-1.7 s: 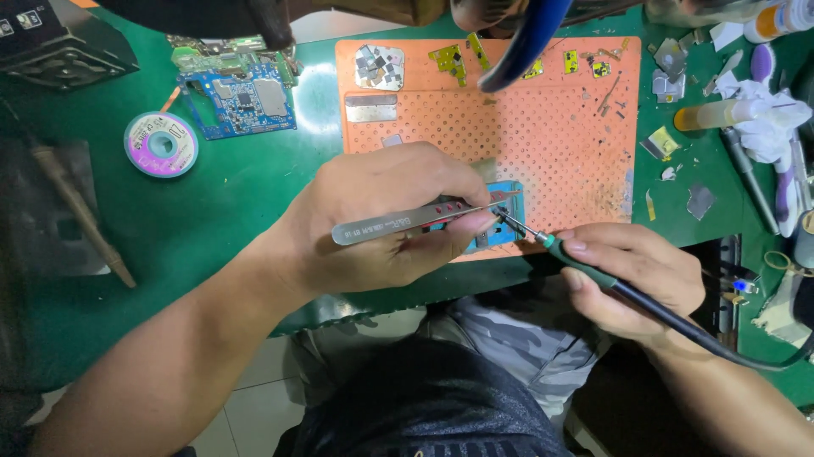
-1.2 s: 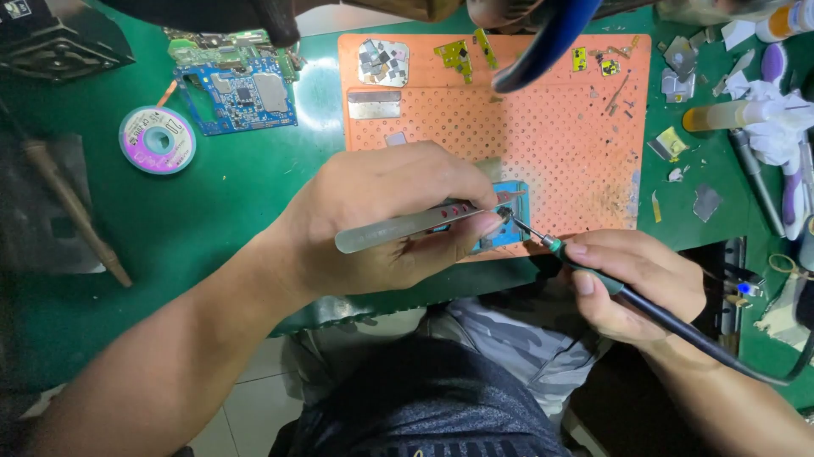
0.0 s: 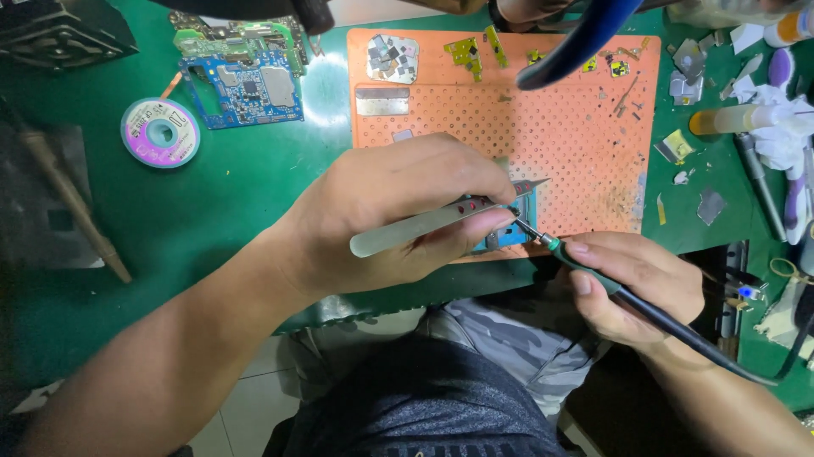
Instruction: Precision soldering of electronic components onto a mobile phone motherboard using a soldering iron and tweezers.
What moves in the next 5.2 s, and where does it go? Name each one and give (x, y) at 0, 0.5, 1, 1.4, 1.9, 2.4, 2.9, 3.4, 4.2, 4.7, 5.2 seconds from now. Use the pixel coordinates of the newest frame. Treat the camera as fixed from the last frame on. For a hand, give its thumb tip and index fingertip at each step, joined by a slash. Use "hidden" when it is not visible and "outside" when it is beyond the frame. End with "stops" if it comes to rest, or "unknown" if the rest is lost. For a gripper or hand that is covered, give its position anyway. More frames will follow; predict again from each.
soldering iron with green grip: (600, 278) (597, 278) (595, 281) (595, 280) (595, 281) (647, 264) (672, 268) (670, 264) (631, 235) (594, 232) (601, 237)
metal tweezers: (449, 215) (449, 214) (448, 213) (449, 212) (451, 215) (415, 200) (463, 125) stops
blue clamp holder with chip: (507, 220) (507, 220) (507, 220) (507, 220) (507, 220) (507, 220) (522, 228) (523, 227) (515, 218) (506, 226) (507, 229)
left hand: (503, 221)/(505, 211) (504, 221)/(505, 208) (506, 222)/(504, 208) (504, 221)/(505, 208) (498, 213)/(506, 210) (405, 188)/(454, 201) (501, 276)/(527, 189) (489, 246)/(523, 197) (443, 222)/(442, 177) (461, 240)/(488, 180) (480, 260)/(493, 195)
right hand: (576, 279)/(573, 248) (573, 280)/(567, 250) (572, 281)/(568, 252) (573, 281)/(568, 251) (572, 281)/(568, 251) (637, 263)/(623, 235) (647, 261)/(632, 230) (655, 264)/(635, 230) (592, 277)/(590, 238) (519, 254)/(568, 249) (517, 256)/(578, 258)

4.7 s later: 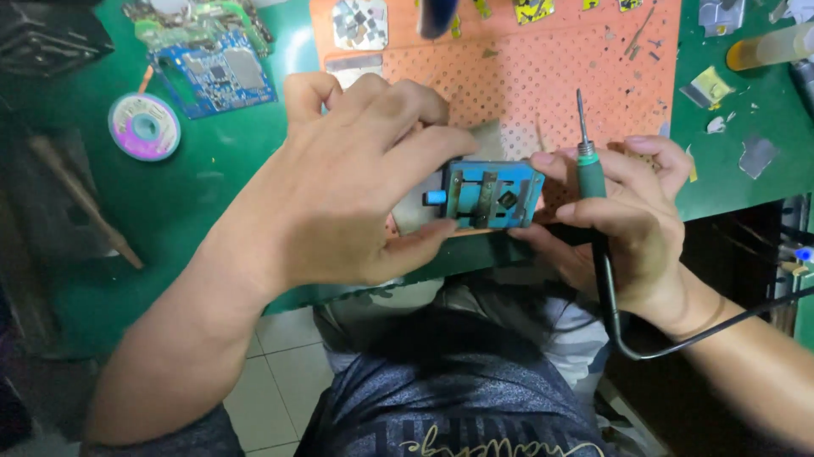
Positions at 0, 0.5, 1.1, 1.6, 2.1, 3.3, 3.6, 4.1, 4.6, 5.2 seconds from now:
soldering iron with green grip: (594, 197) (602, 201) (601, 200) (601, 201) (610, 197) (796, 322) (694, 224) (656, 281) stops
blue clamp holder with chip: (491, 196) (494, 199) (494, 198) (493, 199) (502, 200) (503, 196) (506, 187) (496, 190) stops
folding magnifier loupe: hidden hidden hidden hidden hidden (740, 220) (568, 223) stops
left hand: (441, 215)/(460, 147) (466, 234)/(468, 163) (462, 227)/(460, 168) (459, 228)/(464, 167) (471, 238)/(475, 163) (475, 227)/(481, 169) (478, 231)/(485, 170) (471, 220)/(468, 174) (471, 225)/(468, 168) (469, 230)/(464, 169)
right hand: (514, 225)/(563, 217) (513, 227)/(577, 226) (513, 229)/(577, 226) (515, 231)/(579, 227) (520, 235)/(581, 213) (710, 249)/(788, 205) (566, 263)/(638, 259) (565, 246)/(597, 192) stops

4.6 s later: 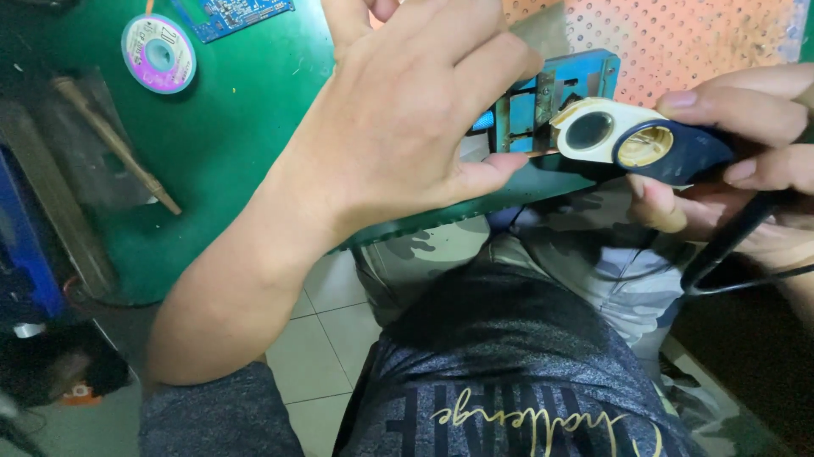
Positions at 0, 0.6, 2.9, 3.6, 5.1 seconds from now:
soldering iron with green grip: (753, 213) (753, 212) hidden (710, 183) (684, 191)
left hand: (517, 152)/(513, 73) (515, 159)/(508, 76) (525, 161)/(531, 62) (524, 202)/(528, 55) (479, 190)/(550, 27)
right hand: (635, 178)/(678, 104) (636, 177)/(679, 100) outside (642, 182)/(651, 152) (627, 187)/(637, 153)

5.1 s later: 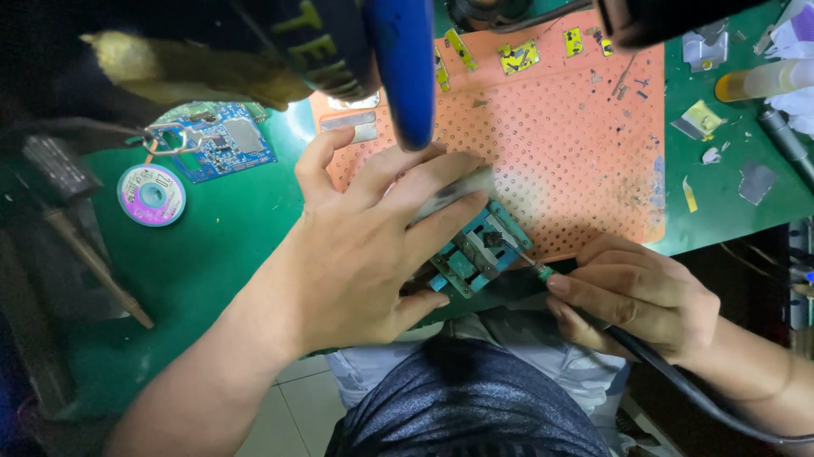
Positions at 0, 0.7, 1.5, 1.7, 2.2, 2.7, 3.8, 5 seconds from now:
soldering iron with green grip: (593, 315) (650, 284) (646, 285) (641, 280) (723, 277) (788, 336) (741, 321) hidden
blue clamp holder with chip: (481, 249) (472, 252) (472, 247) (473, 243) (460, 227) (468, 245) (464, 242) (495, 234)
left hand: (434, 305)/(480, 197) (478, 311)/(490, 199) (496, 310)/(492, 193) (494, 314)/(484, 193) (450, 298)/(445, 217) (445, 300)/(460, 241) (447, 300)/(447, 239) (199, 265)/(196, 212)
right hand: (552, 306)/(555, 283) (626, 286)/(607, 253) (616, 282)/(603, 256) (605, 280)/(603, 248) (672, 273)/(688, 248) (754, 350)/(755, 290) (709, 329)/(709, 286) outside

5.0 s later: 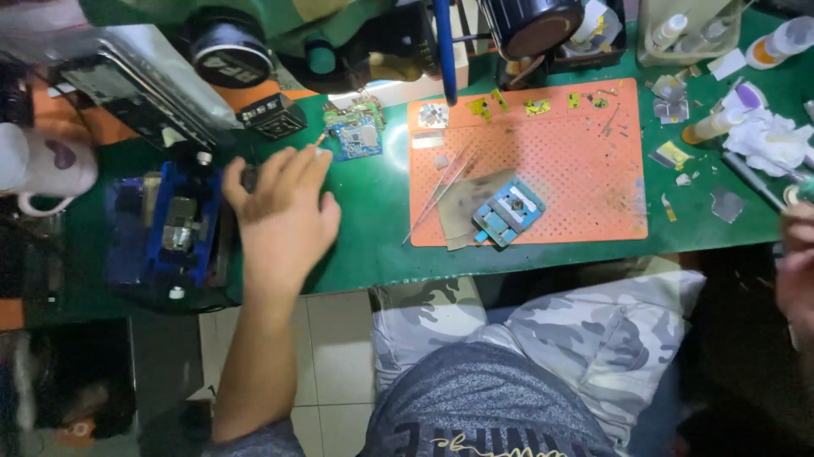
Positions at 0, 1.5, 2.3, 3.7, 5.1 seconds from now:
left hand: (329, 193)/(337, 163) (530, 250)/(527, 252) (526, 247)/(528, 248) (523, 258)/(527, 253) (521, 253)/(526, 252)
right hand: (794, 226)/(806, 201) (572, 255)/(568, 236) (568, 259)/(568, 230) (565, 258)/(564, 232) (562, 252)/(562, 228)

